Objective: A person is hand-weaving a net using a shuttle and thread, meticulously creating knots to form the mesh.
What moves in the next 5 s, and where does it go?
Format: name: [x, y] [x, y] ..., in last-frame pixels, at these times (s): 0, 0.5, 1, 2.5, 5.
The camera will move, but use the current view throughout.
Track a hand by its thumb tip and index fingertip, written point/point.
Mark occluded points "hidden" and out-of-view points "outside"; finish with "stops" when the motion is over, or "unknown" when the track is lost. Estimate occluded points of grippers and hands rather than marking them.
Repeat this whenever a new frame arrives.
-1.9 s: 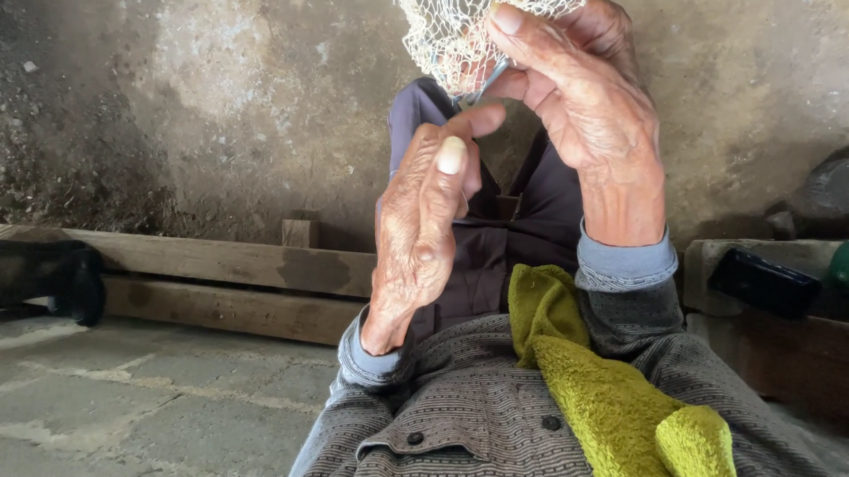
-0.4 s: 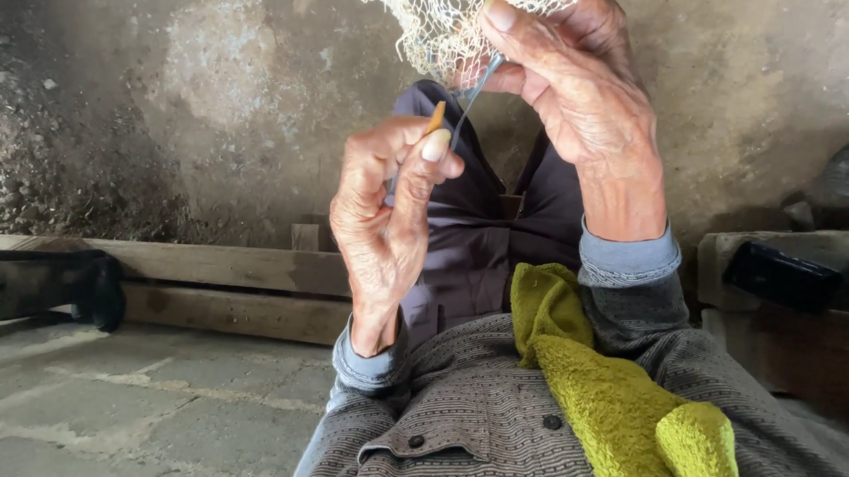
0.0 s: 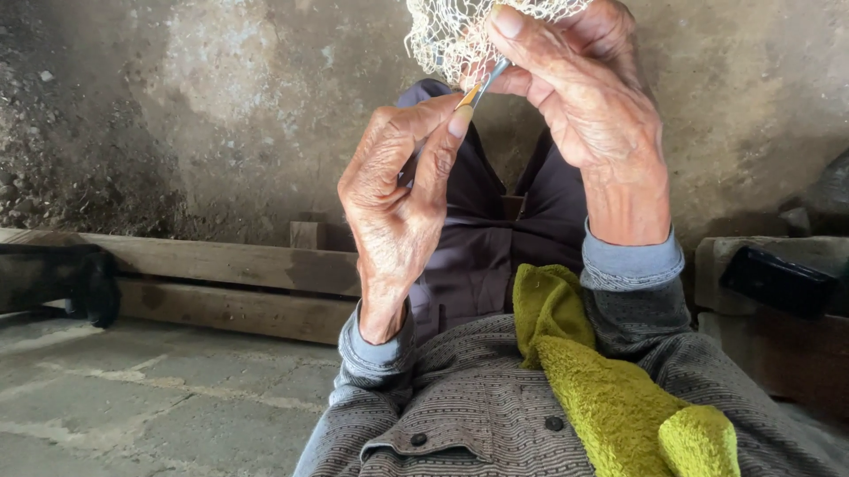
white mesh net: [454, 33] [452, 39] [449, 35] [524, 12] [449, 32]
wooden netting shuttle with white thread: [466, 102] [459, 104] [459, 93] [436, 118] [328, 42]
left hand: [460, 126]/[461, 105] [455, 123]/[453, 103] [456, 118]/[441, 99] [472, 26]/[456, 44] [275, 227]/outside
right hand: [494, 21]/[493, 35] [491, 24]/[492, 34] [487, 28]/[485, 38] [484, 26]/[479, 41] [478, 24]/[477, 57]

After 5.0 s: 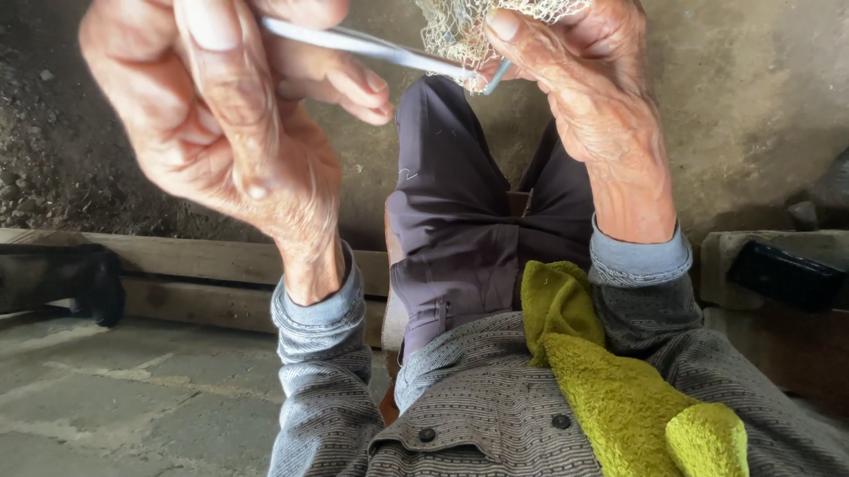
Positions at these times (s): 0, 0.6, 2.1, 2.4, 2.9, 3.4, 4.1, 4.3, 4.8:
white mesh net: [462, 29] [464, 33] [477, 41] stops
wooden netting shuttle with white thread: [348, 42] [349, 108] [354, 80] [348, 87] [371, 136] [348, 113] [368, 81] [393, 94] [396, 119]
small blue mesh gauge: [497, 76] [501, 74] [516, 63] stops
left hand: [291, 231]/outside [239, 143]/[255, 94] [246, 80]/[264, 45] [237, 103]/[259, 70] [274, 204]/[276, 175] [224, 117]/[254, 85] [265, 88]/[254, 46] [313, 160]/[324, 123] [302, 183]/[311, 130]
right hand: [492, 20]/[490, 54] [498, 23]/[497, 35] [524, 16]/[518, 34] [528, 16]/[563, 78] [515, 15]/[534, 64] [535, 6]/[531, 33] [516, 18]/[505, 36] [514, 12]/[505, 37] [519, 10]/[507, 32]

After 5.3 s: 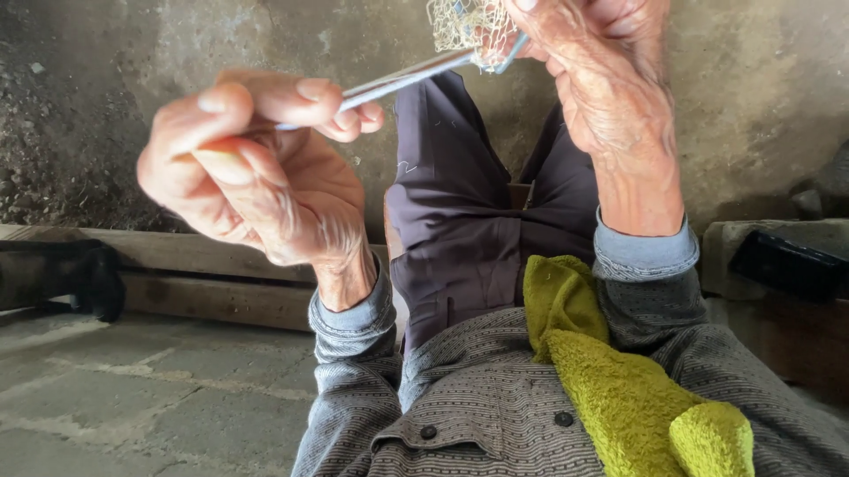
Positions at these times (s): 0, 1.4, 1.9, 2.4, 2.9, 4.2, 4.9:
wooden netting shuttle with white thread: [350, 98] [351, 87] [320, 68] [323, 63] [318, 70] [419, 58] [413, 103]
small blue mesh gauge: [512, 52] [489, 97] hidden hidden hidden hidden hidden
left hand: [219, 152]/[228, 110] [246, 57]/[273, 33] [190, 54]/[218, 16] [208, 55]/[260, 34] [214, 59]/[259, 17] [407, 88]/[438, 36] [467, 73]/[457, 74]
right hand: [525, 1]/[518, 28] [481, 58]/[574, 63] [501, 59]/[617, 60] [482, 71]/[492, 34] [482, 60]/[502, 38] [485, 28]/[514, 21] [478, 30]/[521, 46]

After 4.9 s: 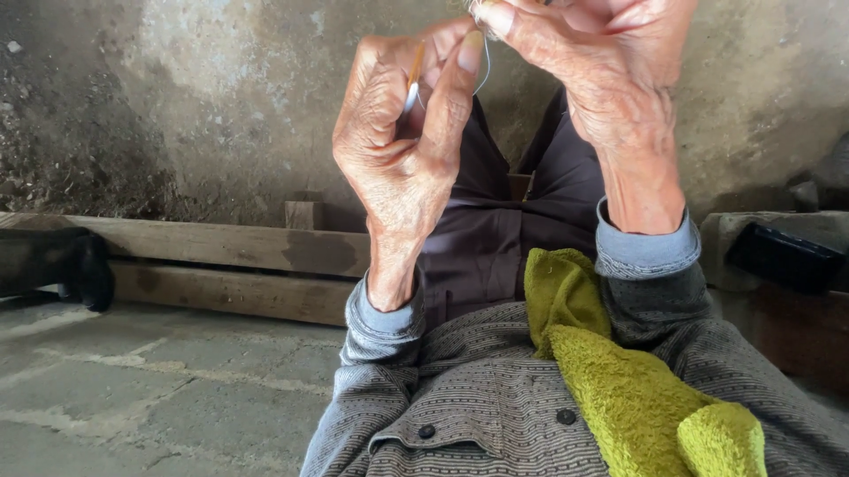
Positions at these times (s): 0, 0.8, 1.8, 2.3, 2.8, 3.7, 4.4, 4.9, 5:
white mesh net: [479, 8] [463, 20] [484, 21] [483, 36] [486, 27] [484, 38] [491, 34] [493, 32] [495, 28]
wooden netting shuttle with white thread: [413, 90] [404, 123] [404, 143] [413, 135] [413, 144] [421, 143] [467, 192] [455, 209] [453, 213]
left hand: [472, 56]/[461, 58] [450, 83]/[451, 72] [460, 109]/[455, 104] [461, 101]/[456, 96] [461, 112]/[457, 103] [463, 106]/[464, 97] [530, 158]/[533, 142] [512, 154]/[507, 139] [513, 164]/[511, 153]
right hand: [482, 10]/[529, 28] [481, 23]/[509, 22] [538, 8]/[543, 11] [536, 11]/[556, 44] [544, 47]/[556, 41] [534, 22]/[572, 57] [543, 18]/[591, 55] [551, 16]/[589, 42] [563, 16]/[610, 57]

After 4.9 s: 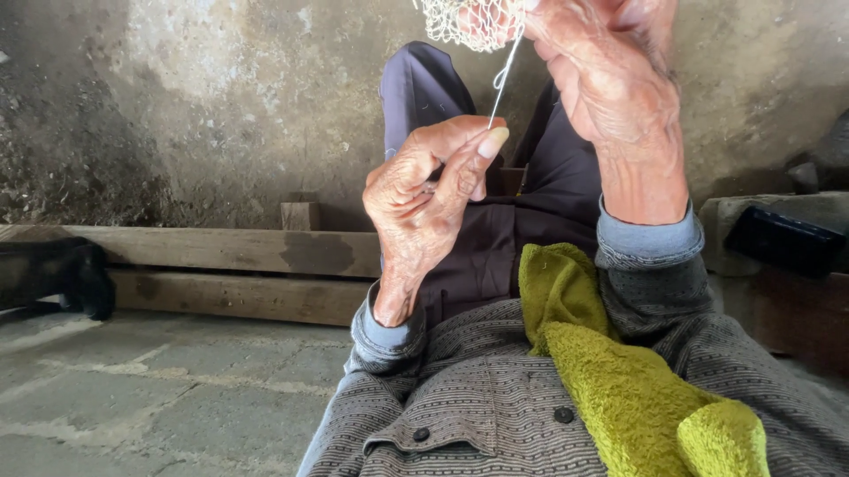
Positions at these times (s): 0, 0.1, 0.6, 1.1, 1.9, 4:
white mesh net: [472, 21] [474, 17] [479, 17] [473, 22] [469, 30] [457, 30]
wooden netting shuttle with white thread: [439, 207] [437, 211] [426, 228] [404, 233] hidden [446, 159]
left hand: [494, 149]/[489, 133] [496, 158]/[493, 147] [494, 194]/[482, 181] [473, 197]/[458, 193] [453, 170]/[449, 166] [512, 92]/[481, 72]
right hand: [531, 3]/[571, 28] [543, 2]/[593, 43] [552, 6]/[586, 25] [539, 7]/[593, 43] [549, 13]/[542, 1] [492, 11]/[525, 23]

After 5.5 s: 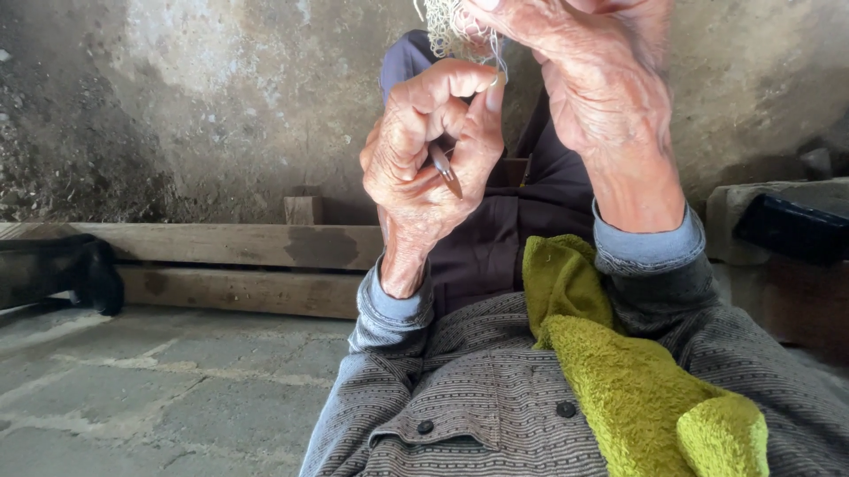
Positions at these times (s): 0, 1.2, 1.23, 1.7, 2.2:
wooden netting shuttle with white thread: [442, 164] [401, 146] [400, 146] [402, 140] [417, 169]
left hand: [498, 98]/[483, 85] [449, 77]/[439, 75] [449, 77]/[438, 74] [455, 70]/[439, 62] [474, 87]/[438, 78]
right hand: [485, 2]/[543, 24] [506, 9]/[548, 15] [507, 10]/[554, 16] [485, 15]/[578, 27] [496, 9]/[576, 34]

